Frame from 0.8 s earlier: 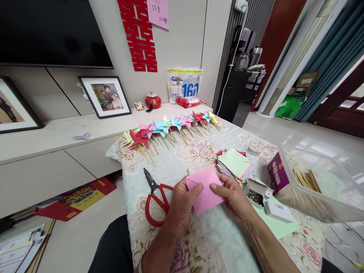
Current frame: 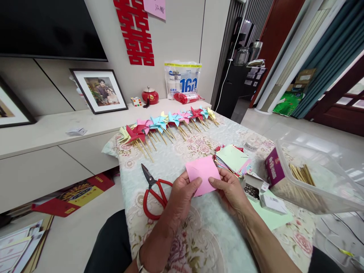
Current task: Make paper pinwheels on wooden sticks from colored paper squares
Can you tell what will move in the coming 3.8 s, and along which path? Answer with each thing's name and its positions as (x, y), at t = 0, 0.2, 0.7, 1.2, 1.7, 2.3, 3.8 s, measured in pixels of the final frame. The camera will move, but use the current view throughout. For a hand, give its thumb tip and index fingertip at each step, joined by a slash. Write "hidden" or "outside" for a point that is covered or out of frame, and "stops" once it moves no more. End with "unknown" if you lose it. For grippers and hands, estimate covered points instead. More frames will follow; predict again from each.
pink paper square: (204, 175) (206, 177) (206, 176) (205, 171) (198, 174) stops
left hand: (203, 177)/(202, 170) (207, 182)/(203, 170) (201, 177)/(198, 169) (206, 178)/(205, 171) (203, 175)/(199, 165) (199, 174)/(198, 172) (203, 178)/(202, 178)
right hand: (209, 178)/(208, 172) (212, 174)/(208, 170) (213, 174)/(212, 168) (213, 171)/(215, 167) (205, 178)/(209, 171) (207, 183)/(200, 184) (204, 183)/(205, 188)

